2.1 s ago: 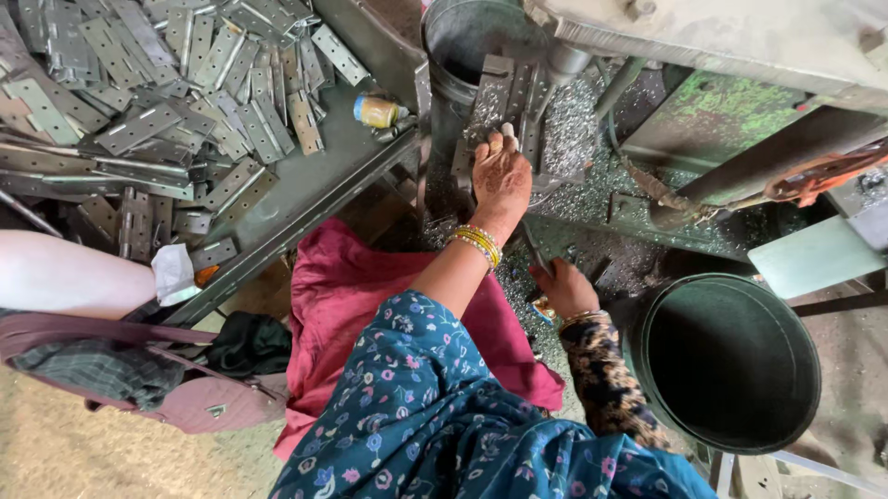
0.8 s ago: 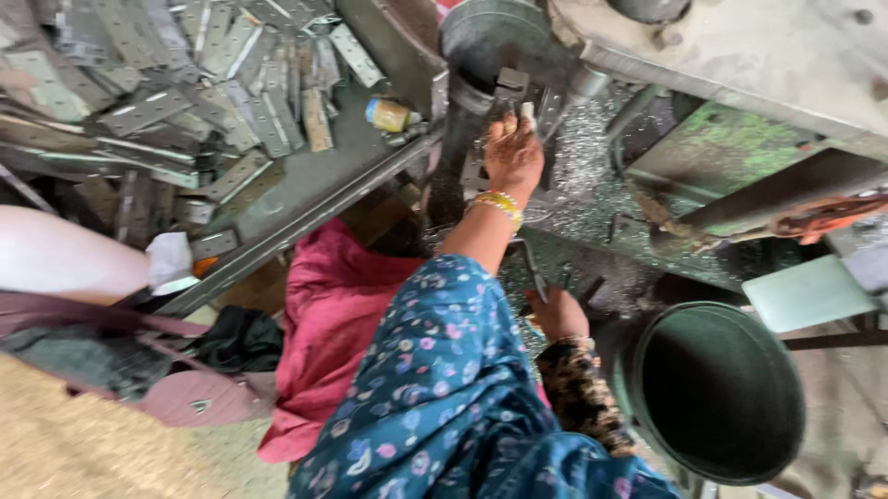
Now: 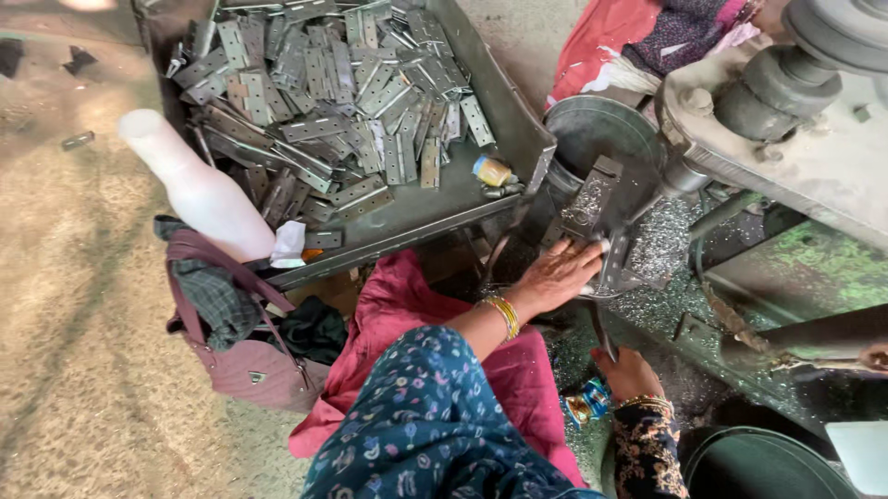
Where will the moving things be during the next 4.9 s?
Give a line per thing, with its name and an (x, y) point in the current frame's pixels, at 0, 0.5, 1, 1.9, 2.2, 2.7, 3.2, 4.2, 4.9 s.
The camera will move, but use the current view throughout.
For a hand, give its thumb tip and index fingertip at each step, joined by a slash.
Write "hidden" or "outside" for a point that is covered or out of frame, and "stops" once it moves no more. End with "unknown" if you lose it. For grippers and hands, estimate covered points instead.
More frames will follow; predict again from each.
bent metal lever handle: (601, 330) (598, 332) (586, 350) (585, 346) (587, 345) (585, 346) (593, 344) (636, 328) (636, 328)
steel hinge: (599, 252) (612, 238) (615, 219) (618, 211) (620, 206) (620, 202) hidden hidden hidden
steel hinge: hidden hidden hidden hidden hidden hidden hidden (531, 268) (550, 315)
left hand: (586, 273)/(597, 258) (603, 257)/(600, 247) (604, 259)/(595, 236) (601, 240)/(598, 231) (605, 240)/(602, 223) (606, 234)/(604, 219) (594, 223)/(591, 211) (524, 270)/(538, 246) (536, 296)/(530, 298)
right hand: (595, 347)/(612, 367) (590, 351)/(605, 364) (573, 367)/(583, 382) (573, 367)/(585, 384) (580, 370)/(587, 383) (575, 368)/(586, 377) (578, 375)/(593, 386) (525, 300)/(544, 255) (556, 314)/(555, 292)

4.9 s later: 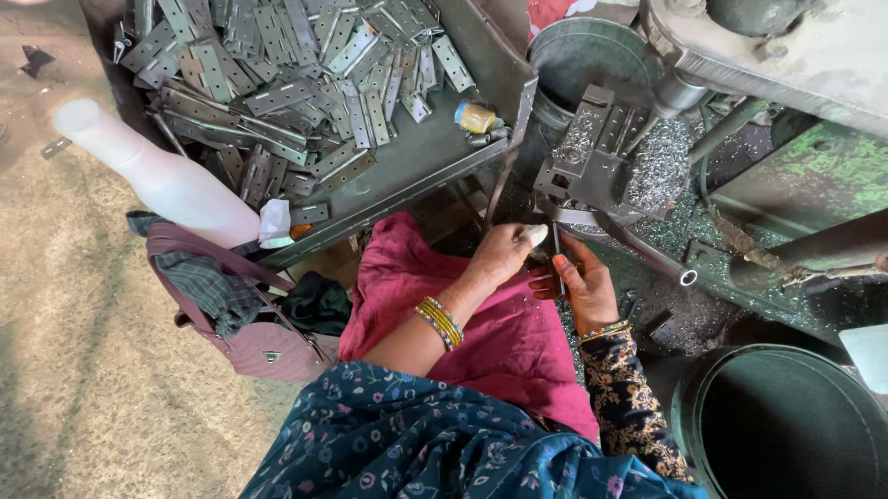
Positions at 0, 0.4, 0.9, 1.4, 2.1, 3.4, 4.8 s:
bent metal lever handle: (645, 252) (645, 252) (611, 226) (600, 267) (588, 294) (596, 284) (619, 283)
steel hinge: (554, 259) (549, 270) (564, 197) (609, 147) (618, 138) (619, 132) hidden
left hand: (537, 241)/(532, 244) (535, 255)/(523, 228) (555, 203)/(565, 184) (600, 209)/(588, 180) (606, 180)/(601, 165) (608, 162)/(606, 141) (595, 207)/(590, 203)
right hand: (559, 257)/(556, 236) (570, 261)/(560, 245) (624, 221)/(641, 218) (615, 299)/(625, 296) (584, 311)/(604, 319) (589, 309)/(601, 317) (667, 254)/(664, 267)

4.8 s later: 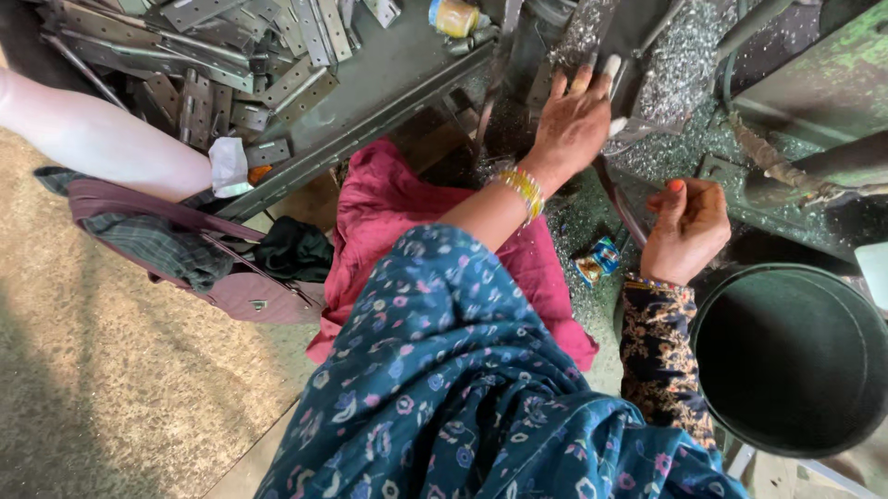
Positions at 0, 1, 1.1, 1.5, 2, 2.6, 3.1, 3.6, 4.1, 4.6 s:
bent metal lever handle: (622, 208) (600, 202) (589, 215) (592, 211) (598, 223) (628, 216) (628, 216) (611, 212) (595, 210) (595, 202)
steel hinge: hidden hidden hidden hidden hidden hidden (373, 33) (611, 85) (618, 58) (630, 28)
left hand: (598, 120)/(593, 115) (614, 87)/(608, 73) (617, 82)/(609, 60) (616, 69)/(608, 47) (615, 64)/(612, 43) (379, 39)/(341, 18) (375, 66)/(372, 46) (616, 128)/(620, 105) (606, 106)/(601, 91) (608, 96)/(602, 86)
right hand: (677, 174)/(672, 187) (594, 230)/(610, 247) (583, 235)/(594, 242) (589, 236)/(600, 248) (619, 220)/(658, 211) (730, 192)/(760, 169) (678, 200)/(675, 186) (636, 193)/(634, 195) (614, 212)/(610, 237) (606, 219)/(598, 237)

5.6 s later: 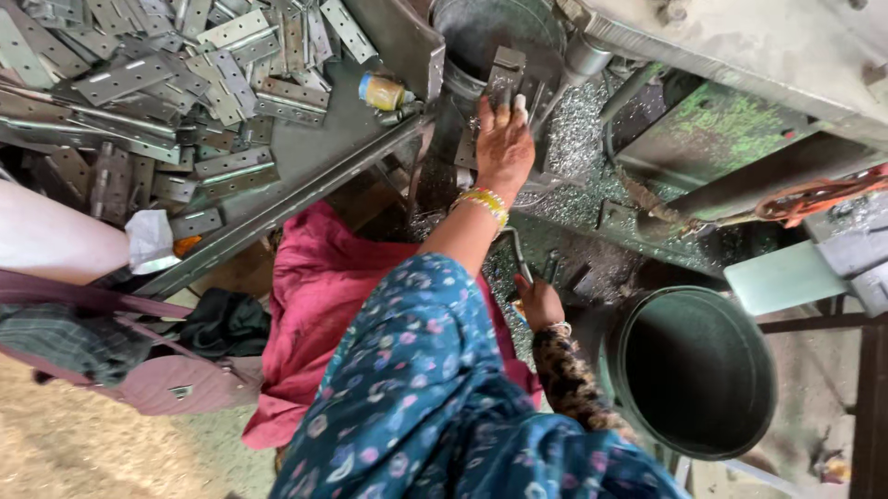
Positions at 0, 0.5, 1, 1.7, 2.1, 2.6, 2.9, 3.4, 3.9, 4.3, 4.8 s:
bent metal lever handle: (518, 255) (515, 257) (537, 238) (532, 239) (527, 241) (529, 242) (527, 244) (528, 246) (543, 246) stops
steel hinge: hidden hidden hidden hidden hidden hidden hidden hidden (316, 85) (320, 133) (310, 128)
left hand: (523, 131)/(520, 111) (523, 115)/(522, 100) (511, 167)/(523, 156) (532, 156)/(519, 143) (523, 153)/(517, 138) (529, 132)/(522, 119) (523, 133)/(517, 123) (488, 147)/(489, 122) (314, 92)/(306, 69) (325, 146)/(307, 119) (303, 143)/(296, 107)
right hand: (521, 267)/(530, 271) (506, 274)/(518, 293) (572, 215)/(585, 211) (545, 249)/(558, 245) (531, 267)/(536, 274) (534, 276)/(543, 278) (533, 277)/(544, 276) (538, 265)/(544, 274) (595, 212)/(604, 222) (574, 218)/(581, 225) (559, 222)/(563, 229)

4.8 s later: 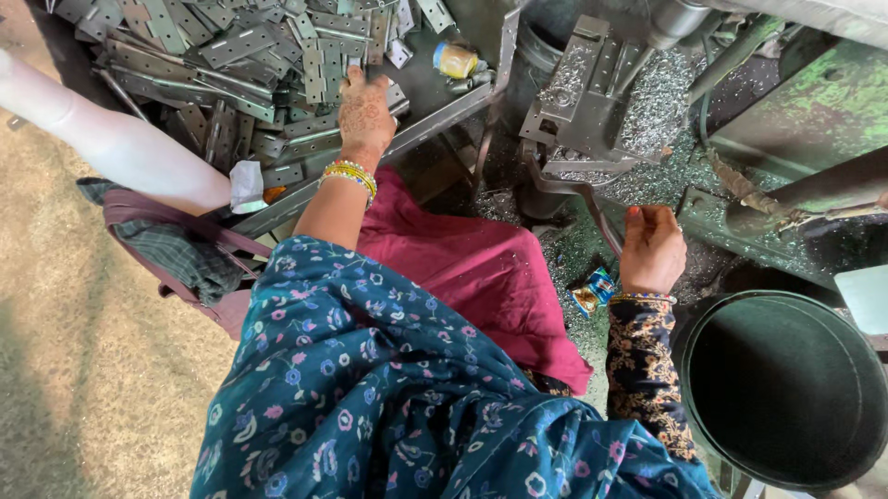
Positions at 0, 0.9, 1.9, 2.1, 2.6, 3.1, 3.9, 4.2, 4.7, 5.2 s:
bent metal lever handle: (604, 226) (593, 225) (585, 242) (593, 230) (587, 243) (589, 244) (586, 243) (587, 235) (598, 226) (600, 228)
steel hinge: (390, 100) (595, 114) (610, 84) (617, 70) (621, 62) (622, 66) (619, 71) (619, 61) hidden hidden
steel hinge: hidden hidden hidden hidden hidden hidden hidden hidden (584, 154) (602, 99)
left hand: (382, 114)/(379, 78) (605, 159)/(592, 135) (593, 130)/(590, 114) (602, 119)/(598, 102) (609, 108)/(608, 82) (612, 105)/(609, 86) (604, 105)/(603, 88) (606, 98)/(605, 74) (586, 165)/(577, 130) (613, 132)/(605, 140)
right hand: (633, 206)/(637, 215) (592, 239)/(608, 234) (580, 263)/(595, 271) (586, 263)/(601, 275) (586, 261)/(602, 267) (582, 259)/(598, 270) (578, 262)/(595, 276) (583, 259)/(599, 267) (626, 221)/(636, 218) (617, 224)/(629, 222)

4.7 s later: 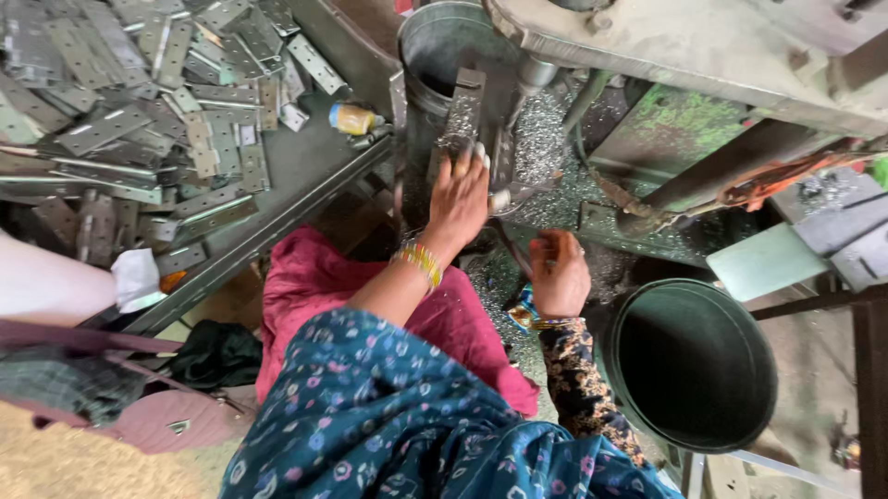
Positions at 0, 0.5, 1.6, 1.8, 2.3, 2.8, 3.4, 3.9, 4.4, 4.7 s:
bent metal lever handle: (515, 249) (517, 250) (512, 262) (520, 250) (519, 269) (531, 242) (526, 237) (523, 247) (512, 243) (519, 261)
steel hinge: (488, 187) (493, 136) (497, 124) (501, 112) (508, 103) (500, 103) stops
steel hinge: (214, 211) (214, 211) (214, 211) (214, 211) (214, 211) (214, 211) (240, 202) (226, 194) (389, 180) (501, 226)
left hand: (493, 195)/(479, 164) (510, 162)/(505, 170) (499, 156)/(495, 142) (501, 145)/(494, 136) (506, 138)/(499, 121) (340, 182)/(339, 162) (253, 192)/(244, 182) (246, 201)/(240, 188) (385, 176)/(380, 165) (505, 230)/(497, 213)
right hand: (537, 241)/(545, 237) (531, 244)/(541, 240) (509, 282)/(524, 290) (517, 277)/(537, 288) (519, 282)/(530, 285) (554, 248)/(565, 246) (541, 252)/(551, 246) (525, 263)/(545, 248) (500, 254)/(517, 225) (501, 262)/(505, 233)

